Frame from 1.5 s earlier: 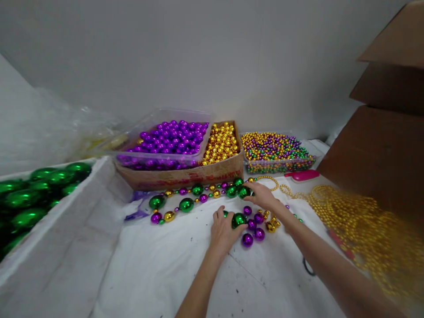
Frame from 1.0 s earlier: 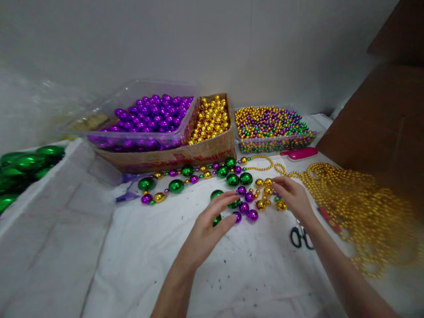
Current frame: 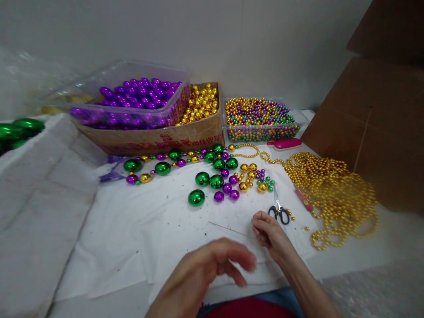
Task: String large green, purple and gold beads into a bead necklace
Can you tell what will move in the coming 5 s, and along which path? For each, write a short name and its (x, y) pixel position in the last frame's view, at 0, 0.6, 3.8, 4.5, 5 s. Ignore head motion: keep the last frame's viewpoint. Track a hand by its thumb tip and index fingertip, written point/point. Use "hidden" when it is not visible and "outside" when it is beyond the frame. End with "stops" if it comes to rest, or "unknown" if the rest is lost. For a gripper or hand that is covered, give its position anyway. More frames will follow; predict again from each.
long beading needle: (232, 230) (241, 235) hidden (290, 187) (284, 185)
gold bead strand: (317, 238) (317, 238) (317, 238) (287, 199) (286, 202)
left hand: (215, 259)/(227, 247) (234, 232)/(236, 239) unknown
right hand: (252, 221)/(256, 225) (275, 225)/(269, 211) unknown

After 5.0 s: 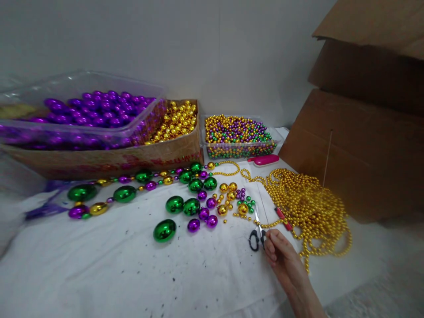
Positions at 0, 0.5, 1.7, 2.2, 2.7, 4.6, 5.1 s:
long beading needle: (264, 210) (264, 217) hidden hidden (231, 256) hidden hidden
small green bead: hidden hidden (213, 223) (206, 232) (216, 236) hidden hidden
medium gold bead: (242, 208) (242, 208) (242, 208) (242, 208) (242, 208) (209, 228) (218, 235)
right hand: (272, 234)/(268, 237) (269, 245)/(265, 245) unknown

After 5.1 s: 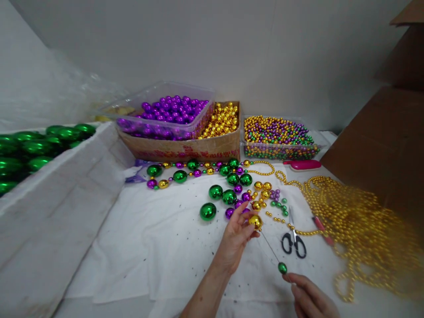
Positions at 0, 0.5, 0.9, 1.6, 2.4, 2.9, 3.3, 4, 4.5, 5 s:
long beading needle: hidden hidden (262, 254) (274, 254) (268, 244) (264, 242) (255, 238) (226, 229) (303, 223) (324, 232)
small green bead: hidden hidden (274, 272) (271, 258) (262, 244) (260, 243) (255, 237) (260, 241) (264, 244) (264, 244)
medium gold bead: (255, 223) (250, 221) (238, 216) (246, 225) (243, 225) (242, 225) (240, 229) (256, 253) (275, 253) (275, 253)
left hand: (254, 225)/(247, 204) (251, 222)/(249, 214) (239, 213)/(238, 211) (244, 216)/(248, 221) (244, 218)/(246, 222) (241, 218)/(245, 222) (238, 221)/(246, 218) (229, 225)/(241, 218) unknown

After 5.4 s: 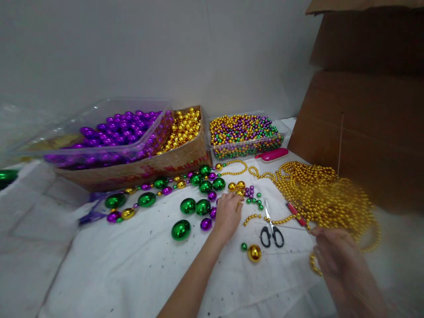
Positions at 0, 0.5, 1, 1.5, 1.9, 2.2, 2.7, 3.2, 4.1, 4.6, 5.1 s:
long beading needle: (288, 228) (284, 231) (269, 233) (260, 241) (259, 245) (258, 245) (223, 244) (206, 262) (224, 270) (213, 273) (210, 286)
large green bead: (181, 231) (181, 231) (181, 231) (181, 231) (181, 231) (181, 231) (181, 231) (181, 231) (184, 236) (206, 246) (206, 248)
small purple bead: hidden hidden (236, 223) (233, 231) (234, 232) (235, 233) (240, 241) (242, 277) (257, 266) (255, 271) (255, 271)
left hand: (242, 205)/(246, 202) (253, 198)/(259, 199) (232, 225)/(233, 219) (227, 236)/(227, 227) (228, 237)/(229, 229) (229, 238)/(229, 226) (229, 238)/(231, 239) (201, 245)/(220, 241) (190, 238)/(182, 225) (192, 242)/(203, 241) (192, 245)/(201, 244)
right hand: (324, 232)/(324, 239) (322, 232)/(320, 240) (307, 233)/(311, 230) (299, 249)/(305, 239) (300, 254)/(303, 240) (297, 254)/(301, 242) (257, 251)/(253, 243) (233, 267)/(233, 274) (255, 269)/(253, 275) (255, 305)/(245, 298) outside

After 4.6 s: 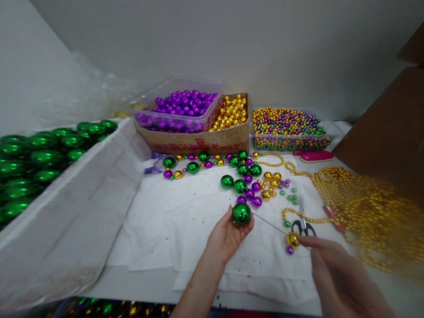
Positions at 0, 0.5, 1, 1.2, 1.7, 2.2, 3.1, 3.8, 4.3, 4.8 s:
long beading needle: (273, 226) (264, 236) (264, 239) (264, 237) (259, 230) (260, 230) (222, 203) (303, 212) (307, 210) (293, 217)
large green bead: (241, 215) (241, 216) (240, 217) (241, 217) (244, 218) (243, 218) (249, 227) (285, 241) (308, 255) (307, 250)
small gold bead: hidden hidden hidden hidden hidden hidden hidden hidden (272, 194) (258, 204)
left hand: (234, 206)/(243, 208) (234, 208)/(241, 210) (234, 208)/(242, 211) (235, 209)/(243, 211) (238, 211)/(249, 213) (238, 211)/(248, 214) (236, 209)/(244, 207) (279, 201)/(283, 197) (272, 196)/(271, 190) (258, 207)/(259, 202)
right hand: (316, 257)/(306, 249) (291, 268)/(281, 265) (282, 272)/(273, 272) (281, 266)/(272, 266) (264, 246)/(258, 244) (265, 244)/(260, 246) (265, 236)/(263, 216) (330, 223)/(325, 226) (350, 227)/(349, 234) (336, 234)/(334, 237)

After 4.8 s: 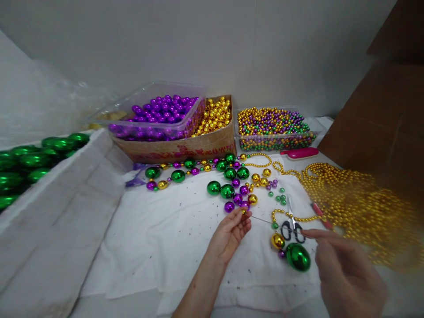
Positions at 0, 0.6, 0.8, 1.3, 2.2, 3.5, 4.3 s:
long beading needle: (275, 224) (257, 222) (253, 217) (267, 223) (261, 224) (238, 246) (231, 243)
small gold bead: (244, 211) (266, 224) (273, 223) (284, 226) (275, 226) (236, 244) (239, 259)
medium purple bead: (229, 207) (229, 207) (230, 206) (227, 215) (235, 220) (214, 214) (215, 219)
left hand: (243, 215)/(245, 209) (253, 229)/(253, 218) (233, 215)/(234, 202) (223, 216)/(227, 205) (231, 221)/(234, 212) (207, 209)/(216, 210) (207, 216)/(218, 204)
right hand: (317, 240)/(315, 244) (283, 229)/(278, 233) (289, 226)/(289, 233) (304, 227)/(299, 232) (295, 228)/(291, 232) (248, 264)/(250, 269) (242, 270)/(240, 275)

